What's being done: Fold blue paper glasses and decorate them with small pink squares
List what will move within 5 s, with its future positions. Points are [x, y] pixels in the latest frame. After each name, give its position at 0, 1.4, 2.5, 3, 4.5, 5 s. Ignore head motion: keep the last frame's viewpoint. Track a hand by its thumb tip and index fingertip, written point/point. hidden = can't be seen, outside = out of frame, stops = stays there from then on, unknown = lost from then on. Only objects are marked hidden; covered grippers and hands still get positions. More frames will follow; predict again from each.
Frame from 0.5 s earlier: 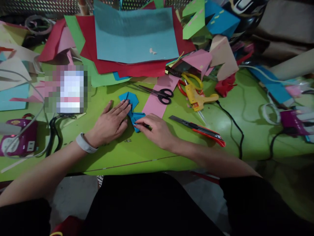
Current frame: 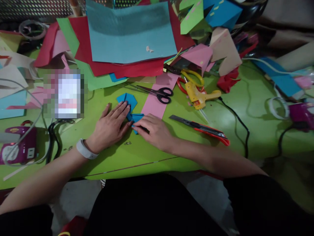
left hand: [131, 123]/[132, 108] [130, 122]/[132, 108] [130, 122]/[132, 108] [130, 122]/[132, 108] [141, 91]/[141, 90] [140, 88]/[143, 83]
right hand: [133, 128]/[134, 129] [138, 153]/[134, 130] [138, 151]/[134, 130] [140, 148]/[135, 129] [138, 146]/[133, 126] [138, 146]/[133, 126]

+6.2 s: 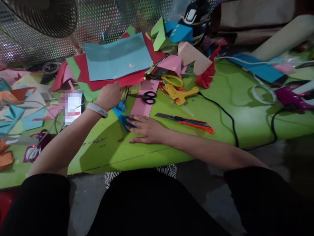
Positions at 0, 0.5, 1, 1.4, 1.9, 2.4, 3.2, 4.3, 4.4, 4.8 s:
metal tweezers: [126, 94] [130, 94] [117, 99] [104, 137] [113, 136] [116, 136] stops
left hand: [121, 93]/[119, 93] [135, 97]/[127, 96] [117, 106]/[114, 99] [104, 139]/[108, 138] [109, 139]/[114, 134] [111, 139]/[117, 133] stops

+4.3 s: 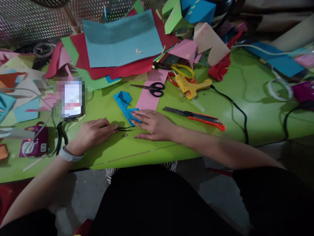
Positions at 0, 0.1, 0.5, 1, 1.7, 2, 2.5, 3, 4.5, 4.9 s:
metal tweezers: [121, 129] [120, 129] [121, 129] [121, 129] [118, 130] [101, 116] [94, 115] stops
left hand: [114, 132]/[118, 127] [114, 132]/[117, 127] [114, 132]/[118, 127] [115, 132]/[118, 127] [110, 133]/[118, 130] [97, 121]/[97, 112] [139, 149]/[132, 123] [139, 151]/[134, 123] [141, 154]/[135, 123] [142, 156]/[135, 124]
right hand: [135, 138]/[130, 122] [135, 138]/[130, 122] [135, 139]/[131, 122] [135, 138]/[130, 122] [135, 137]/[131, 122] [135, 137]/[131, 121] [135, 138]/[131, 122] [136, 136]/[131, 123] [141, 129]/[132, 121] [140, 130]/[133, 122]

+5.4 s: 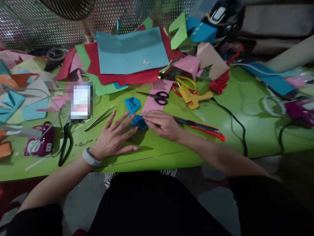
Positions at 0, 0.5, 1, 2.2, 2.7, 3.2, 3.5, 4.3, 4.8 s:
blue paper glasses: [135, 113] [132, 118] [130, 113] [134, 113] [139, 115] [134, 122] [136, 124] [135, 126] [140, 109]
left hand: [137, 148]/[140, 128] [128, 128]/[126, 125] [107, 125]/[115, 125] [115, 123]/[112, 100] [125, 129]/[125, 105] [116, 129]/[119, 107] [117, 129]/[121, 108] [114, 138]/[121, 114] [95, 107]/[97, 93]
right hand: [146, 124]/[139, 120] [128, 104]/[124, 97] [155, 117]/[148, 112] [158, 111]/[157, 91] [162, 109]/[160, 91] unknown

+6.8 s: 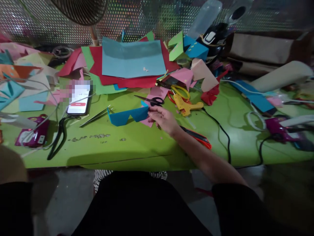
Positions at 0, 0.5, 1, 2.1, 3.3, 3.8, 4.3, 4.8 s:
blue paper glasses: [129, 116] [127, 114] [128, 114] [120, 112] [124, 113] stops
right hand: [147, 114]/[147, 111] [147, 113]/[147, 110] [153, 109]/[151, 106] [144, 123]/[141, 115] [142, 114]/[139, 106] [181, 87]/[177, 89] [166, 90]/[170, 89] [165, 89]/[166, 87]

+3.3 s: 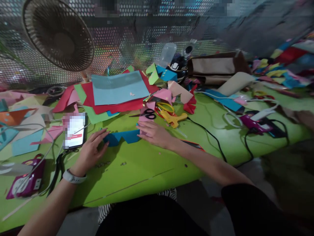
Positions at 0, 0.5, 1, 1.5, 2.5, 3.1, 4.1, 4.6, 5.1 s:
narrow pink paper strip: hidden hidden hidden hidden [144, 161] [123, 149] [118, 148] stops
black scissors: [144, 114] [144, 114] [144, 114] [144, 114] [144, 114] [144, 114] [144, 117] [143, 119] [150, 119]
left hand: [108, 143]/[111, 132] [109, 142]/[112, 131] [108, 141]/[111, 130] [108, 142]/[111, 132] [139, 166]/[141, 161] [131, 144]/[129, 144] [123, 140]/[124, 140] [123, 141]/[124, 142] [123, 141]/[123, 143]
right hand: [139, 135]/[135, 127] [167, 105]/[164, 107] [155, 108]/[159, 107] [155, 109]/[155, 106] [154, 162]/[151, 162] [160, 119]/[156, 117] [154, 119]/[154, 115] [150, 123]/[151, 120] [153, 129]/[157, 124]

